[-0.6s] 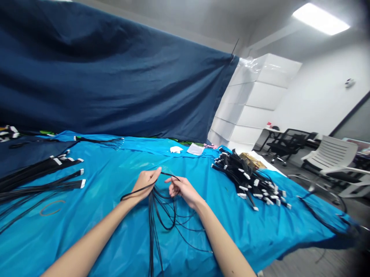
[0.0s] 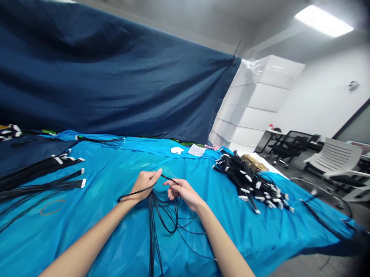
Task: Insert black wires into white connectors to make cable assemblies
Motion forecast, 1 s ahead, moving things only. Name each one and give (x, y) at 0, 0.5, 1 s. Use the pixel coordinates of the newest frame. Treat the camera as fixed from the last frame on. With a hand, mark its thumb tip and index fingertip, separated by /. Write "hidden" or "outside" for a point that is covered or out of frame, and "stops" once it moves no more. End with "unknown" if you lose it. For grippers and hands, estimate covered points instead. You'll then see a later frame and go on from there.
left hand: (162, 171)/(153, 184) (154, 162)/(149, 176) (153, 163)/(148, 177)
right hand: (169, 183)/(163, 184) (171, 181)/(165, 181) (178, 173)/(169, 177)

